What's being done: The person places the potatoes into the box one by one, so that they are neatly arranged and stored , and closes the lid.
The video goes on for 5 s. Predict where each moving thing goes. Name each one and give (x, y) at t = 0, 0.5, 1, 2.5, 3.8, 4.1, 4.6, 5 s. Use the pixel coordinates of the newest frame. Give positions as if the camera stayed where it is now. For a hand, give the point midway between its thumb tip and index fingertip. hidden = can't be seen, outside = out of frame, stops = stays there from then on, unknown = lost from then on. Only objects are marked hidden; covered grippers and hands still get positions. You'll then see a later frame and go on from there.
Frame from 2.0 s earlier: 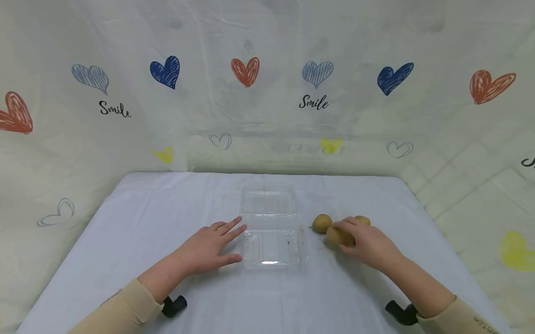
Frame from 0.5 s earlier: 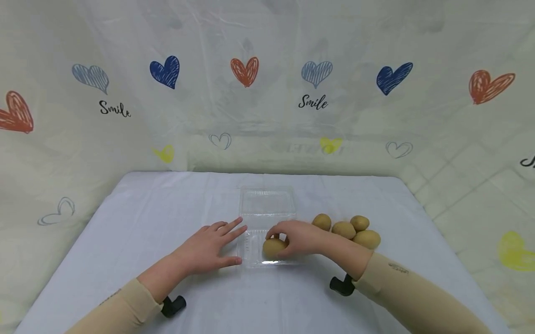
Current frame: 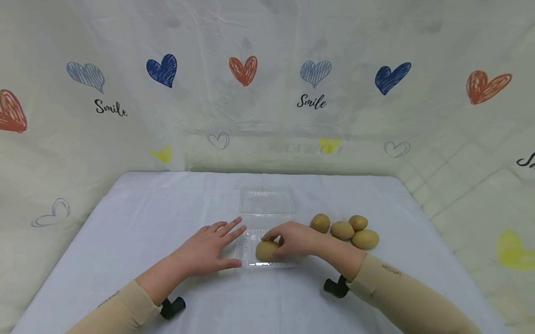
large oval potato: (268, 250) (257, 254) stops
small round potato: (320, 223) (320, 223) (320, 223) (320, 223) (320, 223) (320, 222) (318, 213) (301, 216)
right hand: (274, 251) (264, 255) (259, 257) (322, 219) (324, 223) (325, 222) (322, 214) (306, 217)

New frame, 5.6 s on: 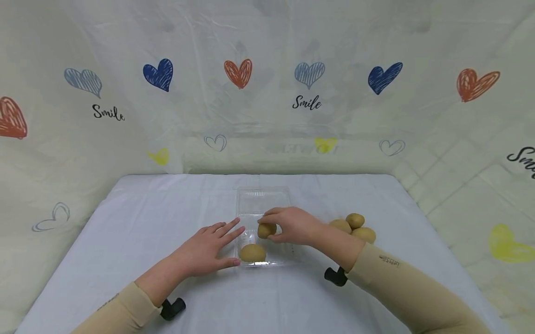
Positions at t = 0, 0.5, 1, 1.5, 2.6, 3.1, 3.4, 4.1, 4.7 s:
small round potato: (267, 229) (260, 235) (260, 235) (255, 235) (249, 235) stops
right hand: (271, 233) (264, 239) (266, 237) (262, 236) (259, 233) (268, 229) (283, 224) (333, 218) (340, 226)

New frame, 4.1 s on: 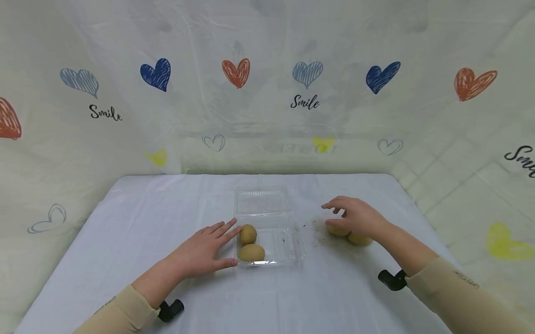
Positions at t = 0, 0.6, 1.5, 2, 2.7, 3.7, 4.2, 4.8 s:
medium oval potato: (338, 228) (338, 227) (337, 225) (336, 226) (327, 220) (283, 234) (279, 244) (279, 247)
right hand: (331, 217) (339, 226) (339, 230) (338, 229) (329, 222) (285, 239) (281, 249) (285, 246)

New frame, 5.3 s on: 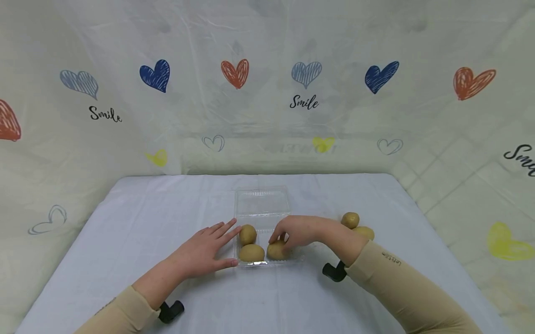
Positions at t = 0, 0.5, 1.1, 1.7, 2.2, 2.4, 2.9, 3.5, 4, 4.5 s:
right hand: (284, 250) (281, 251) (282, 243) (305, 225) (336, 216) (345, 214) (355, 216) (353, 219) (353, 216) (350, 215)

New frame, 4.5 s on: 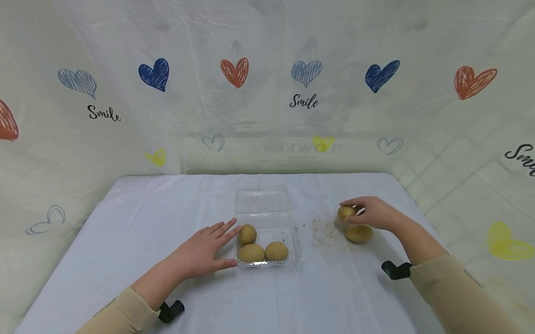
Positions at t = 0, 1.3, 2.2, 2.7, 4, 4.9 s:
small round potato: (347, 213) (280, 224) (268, 234) stops
right hand: (351, 215) (283, 227) (269, 237) (270, 237) (277, 231) (317, 219)

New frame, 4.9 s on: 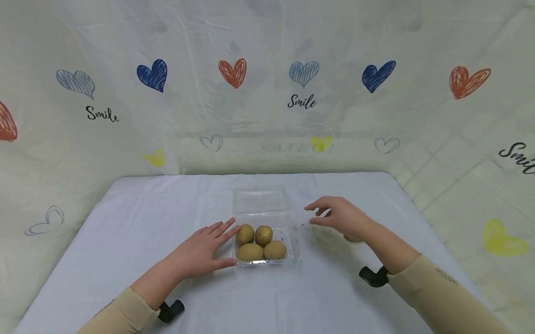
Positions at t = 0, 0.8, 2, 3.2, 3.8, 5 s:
long oval potato: (354, 236) (354, 236) (357, 231) (295, 224) (282, 228) (283, 233)
right hand: (315, 218) (354, 225) (360, 236) (298, 227) (285, 230) (288, 235)

